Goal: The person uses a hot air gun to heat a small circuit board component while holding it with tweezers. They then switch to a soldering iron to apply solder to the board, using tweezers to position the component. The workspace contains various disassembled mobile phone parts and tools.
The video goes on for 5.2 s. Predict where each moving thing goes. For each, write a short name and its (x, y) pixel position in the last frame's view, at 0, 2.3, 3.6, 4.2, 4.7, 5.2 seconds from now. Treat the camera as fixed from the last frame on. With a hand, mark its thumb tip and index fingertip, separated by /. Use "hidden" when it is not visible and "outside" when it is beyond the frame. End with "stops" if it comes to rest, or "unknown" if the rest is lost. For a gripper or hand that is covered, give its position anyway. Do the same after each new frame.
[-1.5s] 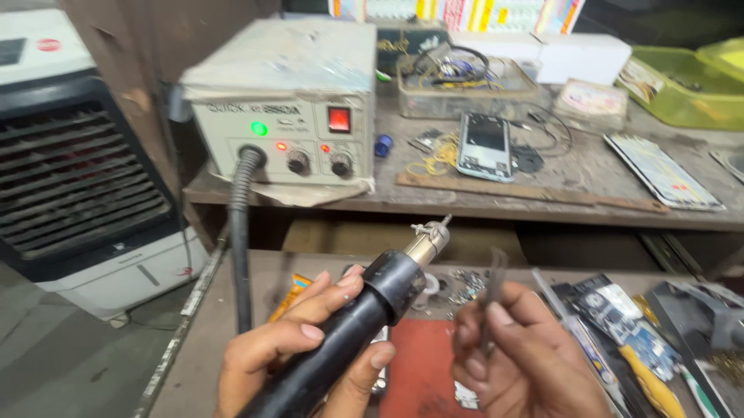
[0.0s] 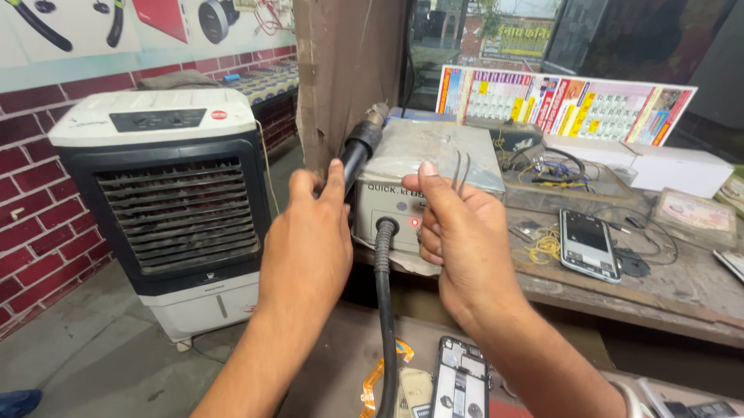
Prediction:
curved metal tweezers: (457, 186) hidden outside outside hidden hidden
left hand: (345, 204)/(334, 163) (343, 264)/(334, 232) outside outside outside outside
right hand: (428, 169)/(409, 187) (575, 285)/(579, 290) outside outside outside outside

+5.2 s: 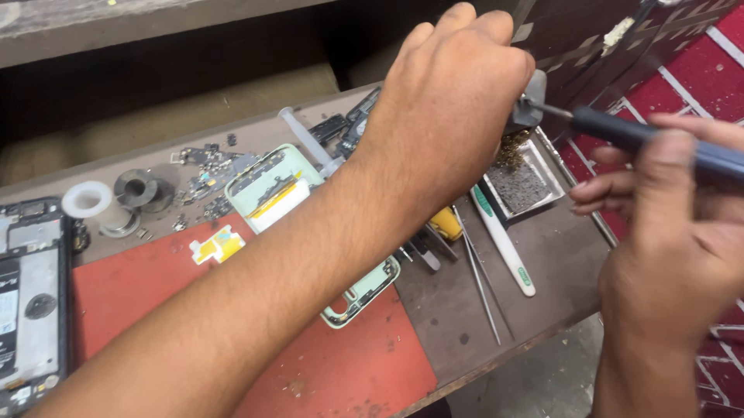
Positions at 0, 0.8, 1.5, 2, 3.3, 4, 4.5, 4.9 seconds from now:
blue-handled soldering iron: (663, 142) (680, 230) (641, 200) (634, 201) (623, 211) (623, 213) (633, 208) (620, 215)
left hand: (488, 89)/(499, 94) (489, 103)/(507, 88) (474, 91)/(505, 85) (478, 101)/(505, 89) (479, 101)/(502, 91) (476, 98)/(501, 93) (478, 100)/(503, 88) (481, 106)/(505, 91)
right hand: (666, 138)/(654, 130) (678, 207)/(665, 218) (559, 170)/(563, 150) (573, 163)/(571, 149) (566, 170)/(564, 155) (572, 174)/(563, 164) (564, 164)/(559, 151) (556, 168)/(552, 158)

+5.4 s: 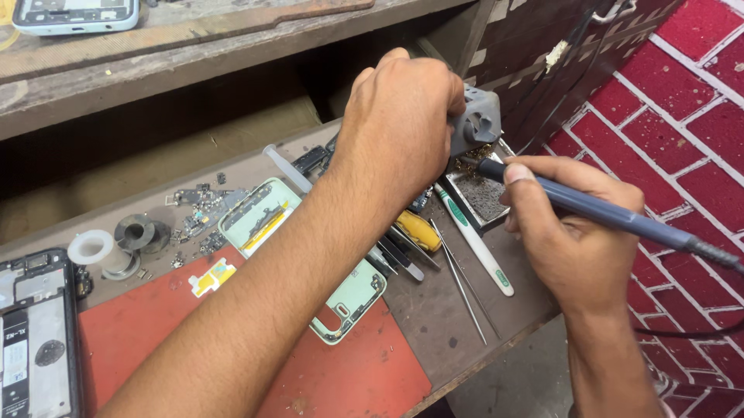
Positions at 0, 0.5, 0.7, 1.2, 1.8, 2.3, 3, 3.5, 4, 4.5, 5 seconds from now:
blue-handled soldering iron: (570, 200) (566, 206) (579, 202) (630, 240) (425, 263) (384, 282) (402, 293) stops
white plastic solder spool: (103, 254) (103, 254) (103, 254) (103, 254) (78, 268) (58, 278) (158, 311) (201, 302) (210, 304) stops
left hand: (437, 120)/(456, 106) (439, 120)/(459, 105) (439, 122)/(457, 107) (446, 128)/(460, 113) (18, 243)/(15, 183) (59, 298)/(34, 264) (137, 345)/(137, 273) (172, 340)/(150, 259) (178, 342)/(144, 259) stops
right hand: (515, 170)/(506, 161) (521, 173)/(513, 165) (527, 167)/(520, 160) (656, 226)/(602, 214) (418, 267)/(394, 234) (361, 279)/(350, 249) (387, 291)/(365, 268) (389, 293)/(366, 275) (387, 293)/(363, 277) (385, 295)/(360, 279) (382, 295)/(357, 282)

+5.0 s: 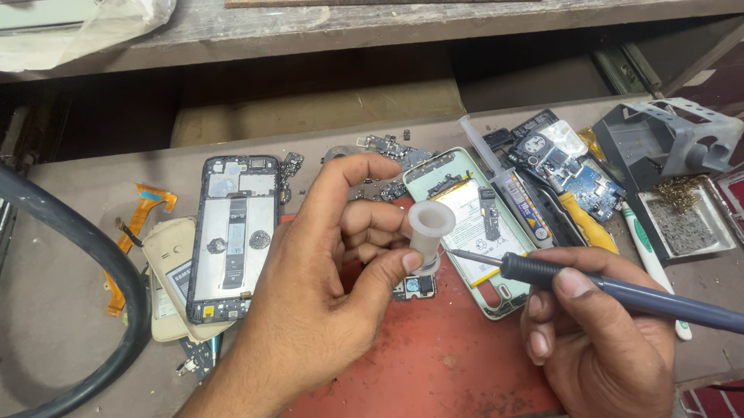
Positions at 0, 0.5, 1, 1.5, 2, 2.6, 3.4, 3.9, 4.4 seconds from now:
blue-handled soldering iron: (599, 288) (600, 288) (605, 288) (605, 288) (692, 279) outside outside outside outside
white plastic solder spool: (428, 236) (427, 235) (318, 166) (305, 174) stops
left hand: (405, 256)/(396, 170) (406, 256)/(394, 170) (310, 195)/(311, 118) (301, 189)/(303, 159) (325, 205)/(325, 135) (589, 225)/(606, 207) (593, 224)/(613, 230) (610, 225)/(622, 224) (600, 165)/(634, 137)
right hand: (578, 280)/(545, 260) (578, 282)/(545, 258) (585, 281)/(554, 255) (586, 282)/(553, 254) (704, 283)/(659, 266) outside outside outside outside

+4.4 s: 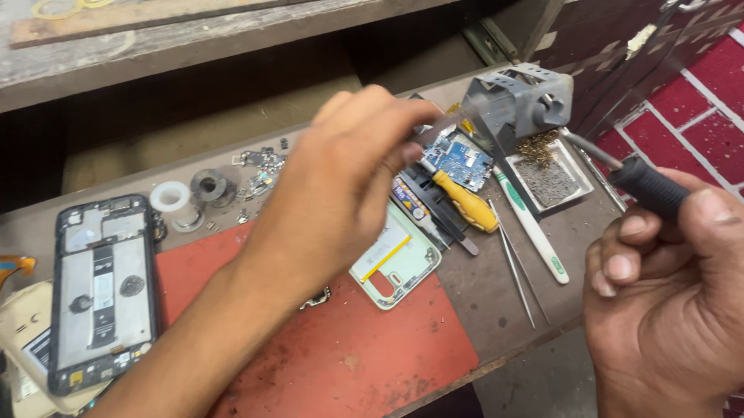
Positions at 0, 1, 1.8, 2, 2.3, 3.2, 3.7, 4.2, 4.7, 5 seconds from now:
curved metal tweezers: (428, 132) (185, 274) (189, 280) (208, 307) (196, 317) (193, 324) (196, 324) stops
blue-handled soldering iron: (697, 212) (440, 266) (428, 281) (406, 302) (397, 308) (383, 307) (380, 310) (380, 309) (383, 307) (386, 306)
left hand: (414, 148)/(431, 119) (222, 287)/(216, 274) (220, 294)/(209, 274) (231, 309)/(224, 303) (224, 314)/(212, 313) (222, 315)/(212, 313) (224, 315)/(216, 313) stops
right hand: (707, 219)/(658, 213) (414, 264)/(402, 239) (400, 280)/(392, 255) (364, 304)/(359, 273) (351, 308)/(356, 267) (341, 310)/(342, 281) (338, 313)/(339, 283) (338, 312)/(339, 281) (341, 312)/(342, 281) (344, 309)/(348, 278)

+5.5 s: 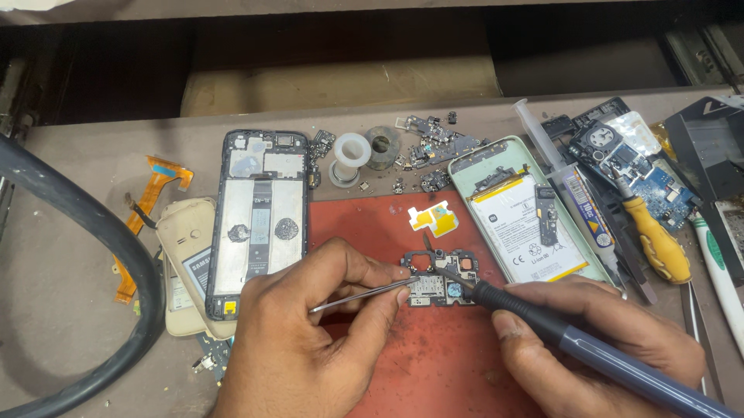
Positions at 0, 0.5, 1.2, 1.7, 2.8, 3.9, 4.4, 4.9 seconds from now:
curved metal tweezers: (364, 295) (364, 295) (363, 296) (363, 297) (364, 295) (384, 320) (384, 319) (383, 327)
blue-handled soldering iron: (568, 338) (565, 342) (559, 350) (561, 348) (580, 349) (586, 340) stops
left hand: (392, 296)/(385, 290) (392, 295)/(385, 289) (391, 296)/(385, 290) (392, 296)/(383, 290) (392, 295)/(386, 290) (408, 320)/(402, 305) (404, 319)/(399, 307) (398, 322)/(399, 317)
right hand: (507, 322)/(517, 291) (503, 331)/(515, 296) (501, 334)/(510, 299) (500, 331)/(510, 297) (516, 327)/(524, 292) (521, 316)/(533, 287) stops

